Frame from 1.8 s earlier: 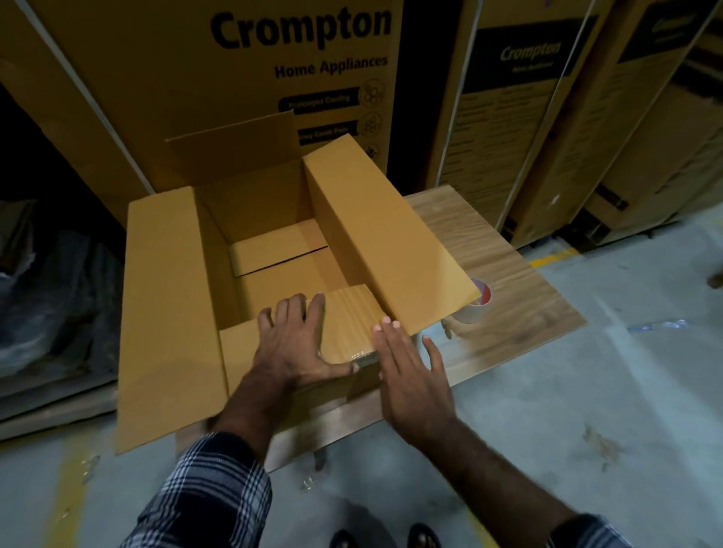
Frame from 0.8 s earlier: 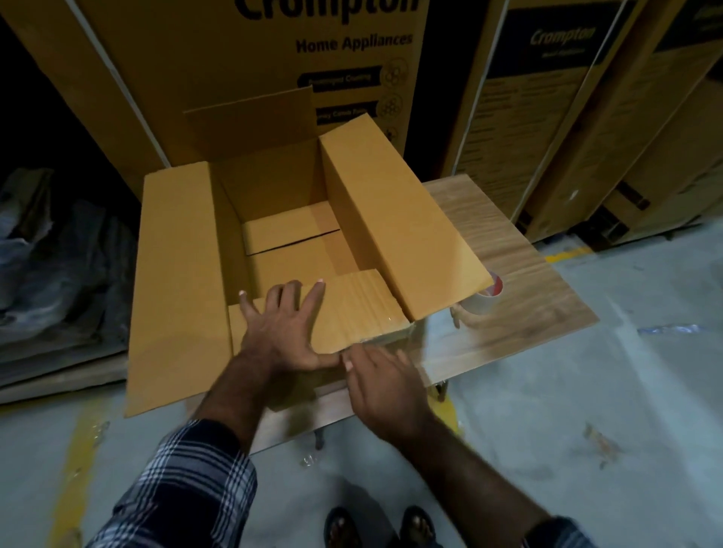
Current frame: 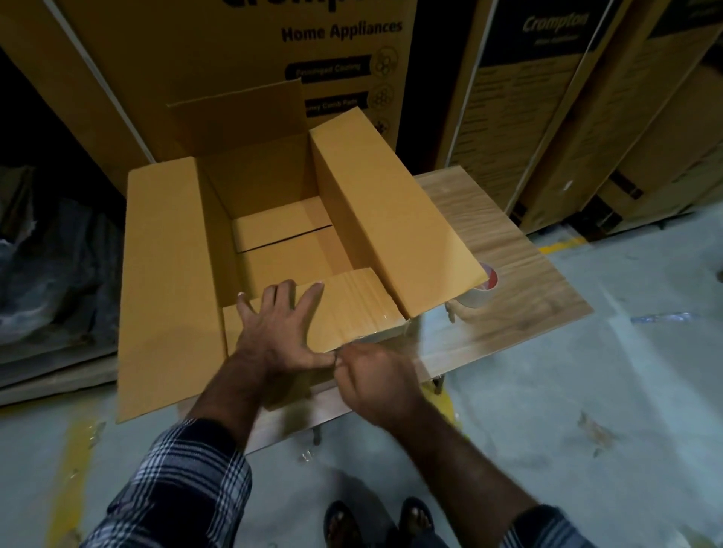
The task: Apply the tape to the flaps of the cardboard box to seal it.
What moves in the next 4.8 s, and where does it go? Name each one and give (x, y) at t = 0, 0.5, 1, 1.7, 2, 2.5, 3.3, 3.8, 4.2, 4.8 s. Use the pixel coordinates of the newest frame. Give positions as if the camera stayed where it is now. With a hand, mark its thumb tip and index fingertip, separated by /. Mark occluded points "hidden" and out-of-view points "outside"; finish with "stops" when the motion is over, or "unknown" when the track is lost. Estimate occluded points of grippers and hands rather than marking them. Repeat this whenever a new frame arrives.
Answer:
left hand: (343, 355)/(316, 280) (344, 356)/(316, 275) (357, 392)/(345, 337) (351, 417)/(313, 350) (387, 406)/(352, 341) (351, 399)/(315, 345) (350, 338)/(350, 348) (344, 361)/(346, 373) (362, 344)/(359, 349) (324, 377)/(315, 374)
right hand: (342, 356)/(343, 365) (413, 329)/(415, 332) (356, 379)/(356, 329) (406, 371)/(395, 312) (362, 403)/(361, 328) (408, 366)/(390, 315) (371, 323)/(374, 337) (417, 332)/(416, 339) (355, 354)/(364, 354) (392, 361)/(383, 345)

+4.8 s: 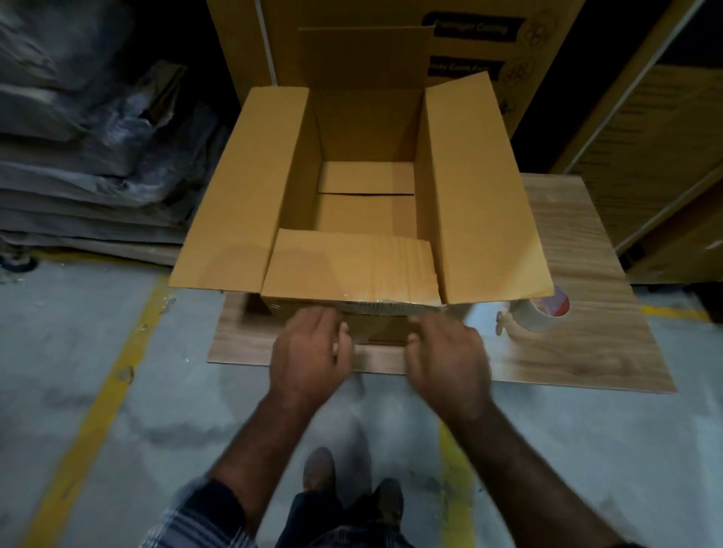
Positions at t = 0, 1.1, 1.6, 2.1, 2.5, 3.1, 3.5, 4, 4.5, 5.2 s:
open brown cardboard box: (363, 206) (363, 206) (363, 206) (360, 203) (358, 208) (352, 212) (356, 230) (357, 222) (353, 219) (356, 206)
left hand: (343, 323)/(338, 319) (367, 359)/(359, 347) (332, 299)/(324, 313) (319, 241)/(317, 240) (312, 238)/(307, 233) (240, 208)/(247, 217) (245, 341)/(236, 335) (254, 361)/(248, 351) (225, 292)/(228, 298) (278, 251)/(279, 240)
right hand: (413, 336)/(412, 320) (371, 346)/(373, 345) (428, 306)/(428, 314) (411, 247)/(413, 246) (411, 251)/(411, 250) (444, 244)/(443, 219) (433, 373)/(445, 363) (422, 380)/(428, 371) (461, 305)/(447, 306) (417, 266)/(424, 252)

